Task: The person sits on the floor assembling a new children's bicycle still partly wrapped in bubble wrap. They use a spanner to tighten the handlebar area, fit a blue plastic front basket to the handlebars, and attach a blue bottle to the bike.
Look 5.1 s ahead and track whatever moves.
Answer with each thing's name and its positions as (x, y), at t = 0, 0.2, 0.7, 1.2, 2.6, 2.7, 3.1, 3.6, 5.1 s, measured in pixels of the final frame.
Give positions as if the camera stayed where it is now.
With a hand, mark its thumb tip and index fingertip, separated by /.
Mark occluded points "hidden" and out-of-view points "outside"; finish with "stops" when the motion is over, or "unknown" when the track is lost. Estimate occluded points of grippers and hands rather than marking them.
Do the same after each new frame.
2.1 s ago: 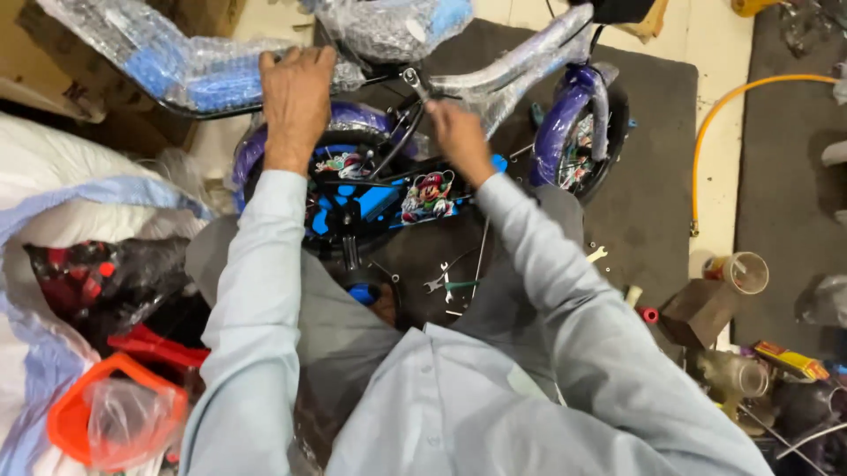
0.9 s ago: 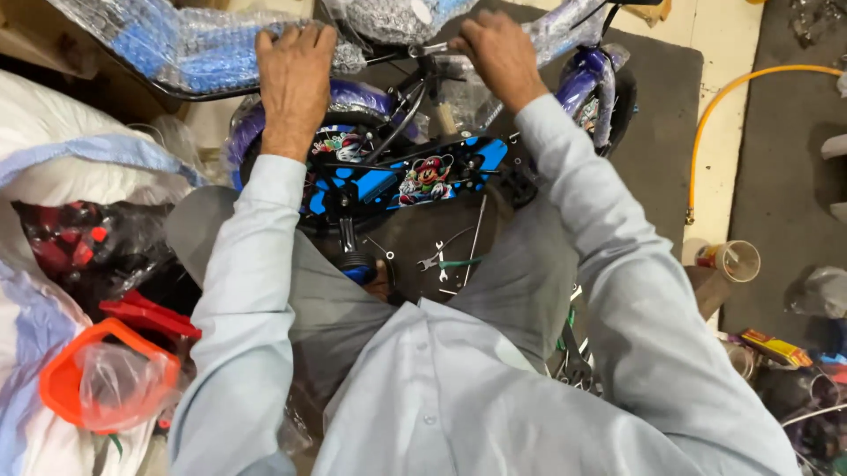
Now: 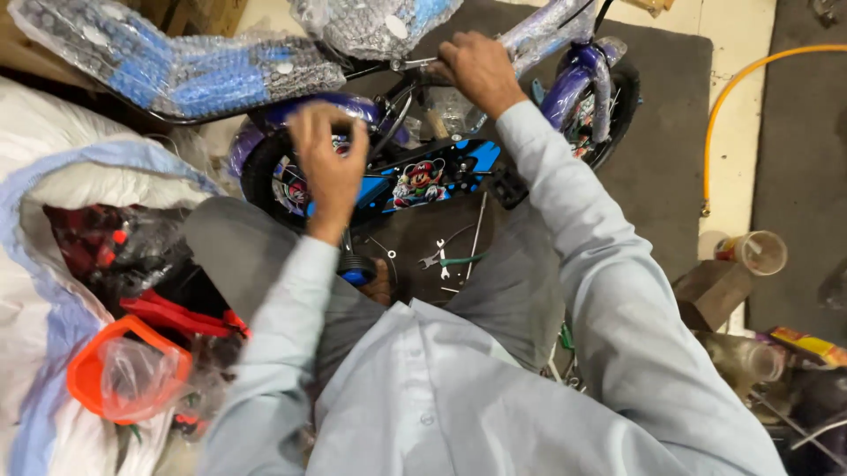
silver ring spanner: (441, 59) (437, 75) (429, 102) hidden (429, 84) (423, 93) (413, 110) (412, 57) hidden
left hand: (359, 125)/(344, 117) (350, 71)/(359, 68) (384, 83)/(386, 81) (391, 89)/(385, 76) (386, 85)/(382, 76) (384, 84)/(379, 77) (384, 83)/(382, 76) (379, 85)/(370, 74) (380, 92)/(381, 84)
right hand: (430, 71)/(449, 57) (428, 78)/(448, 73) (430, 99)/(437, 106) unknown

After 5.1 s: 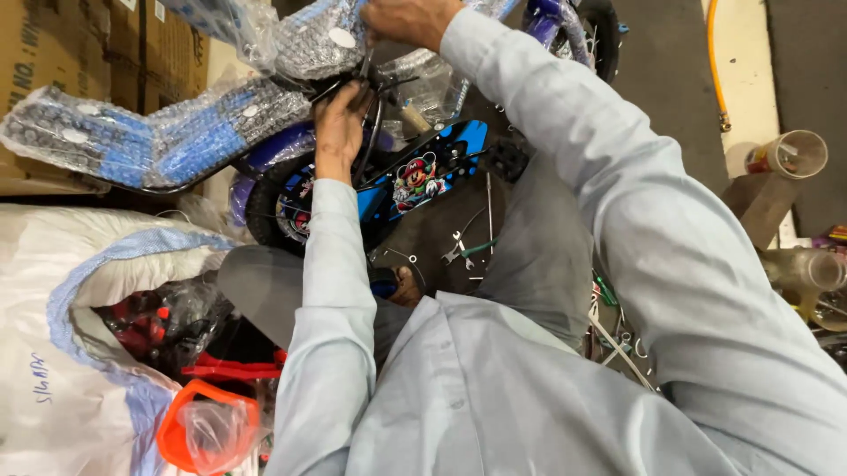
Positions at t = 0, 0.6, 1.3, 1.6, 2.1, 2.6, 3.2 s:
silver ring spanner: hidden (388, 52) (366, 31) (398, 65) (376, 44) (396, 77) (366, 36)

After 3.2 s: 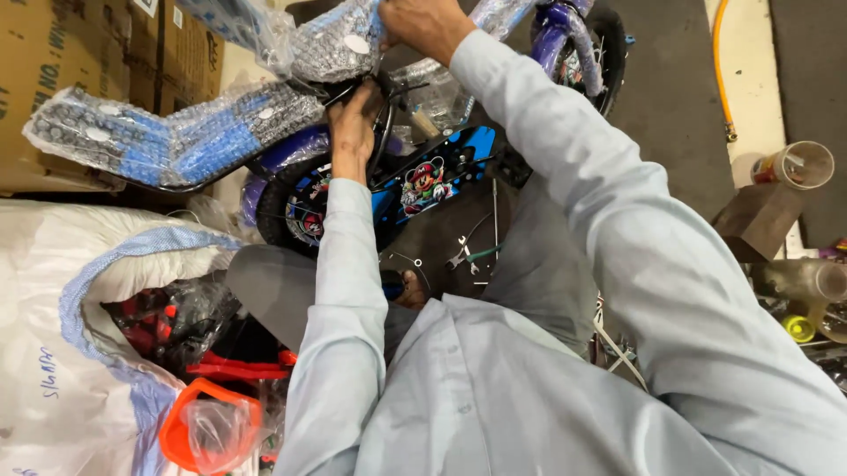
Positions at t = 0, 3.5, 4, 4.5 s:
silver ring spanner: (384, 42) hidden (399, 98) hidden

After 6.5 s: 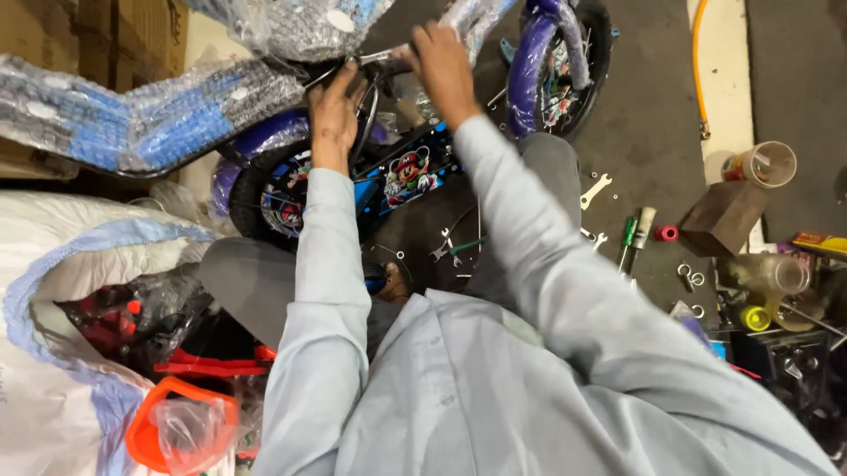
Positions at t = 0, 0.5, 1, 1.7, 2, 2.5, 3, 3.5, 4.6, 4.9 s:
silver ring spanner: (398, 53) (384, 40) (377, 36) (367, 29) (373, 24) (394, 52) (394, 73) (361, 25) (364, 20) (390, 30)
right hand: (391, 51)/(411, 41) (385, 37)/(408, 20) unknown

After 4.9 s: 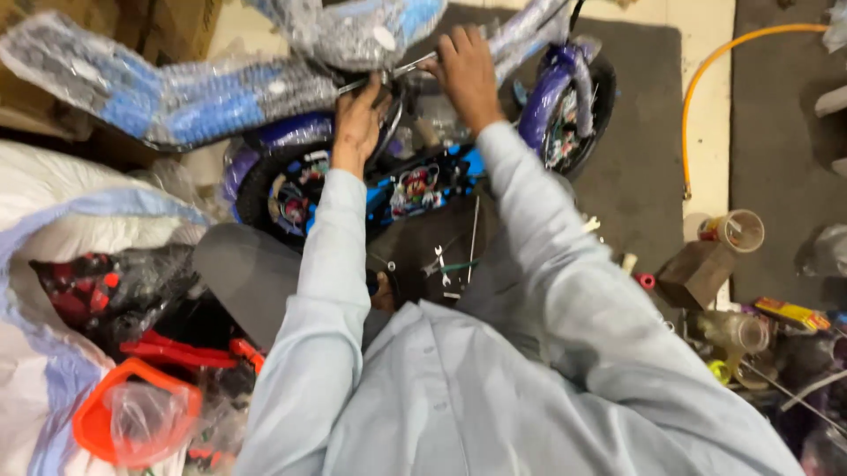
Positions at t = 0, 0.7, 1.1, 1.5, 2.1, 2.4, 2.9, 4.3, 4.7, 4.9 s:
silver ring spanner: (430, 58) (406, 55) (432, 97) (424, 78) (417, 71) (416, 115) (416, 40) (412, 45) (411, 113) (426, 96)
left hand: (374, 78)/(375, 72) (380, 100)/(378, 91) (386, 107)/(383, 99) (384, 100)/(381, 91) (375, 101)/(374, 95) (377, 103)/(376, 100) (373, 100)/(367, 91) (368, 95)/(369, 87) (363, 94)/(367, 85) (373, 92)/(375, 82)
right hand: (415, 72)/(436, 56) (402, 64)/(416, 30) (417, 102)/(433, 89) (417, 84)/(440, 71) (410, 80)/(426, 63) (417, 119)/(432, 121) (402, 61)/(411, 32) (407, 61)/(419, 31) (411, 109)/(435, 103) (424, 99)/(442, 102)

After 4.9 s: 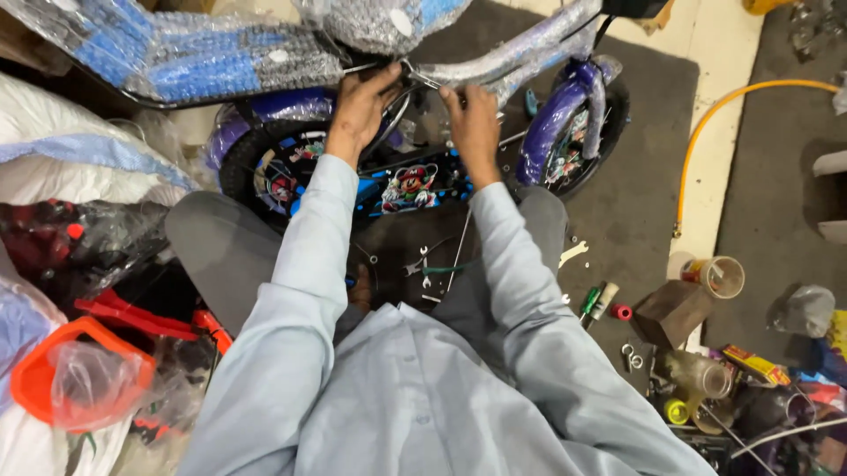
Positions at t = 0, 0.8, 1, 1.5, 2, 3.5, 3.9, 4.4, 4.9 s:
silver ring spanner: (446, 89) (458, 49) (441, 84) (451, 58) (438, 27) (436, 31) (424, 103) (449, 53) hidden
right hand: (444, 91)/(461, 97) (437, 59)/(463, 43) (436, 87)/(459, 84) (443, 60)/(468, 55) (435, 38)/(448, 6) (434, 32)/(456, 7) (429, 95)/(453, 82) (441, 53)/(466, 38) unknown

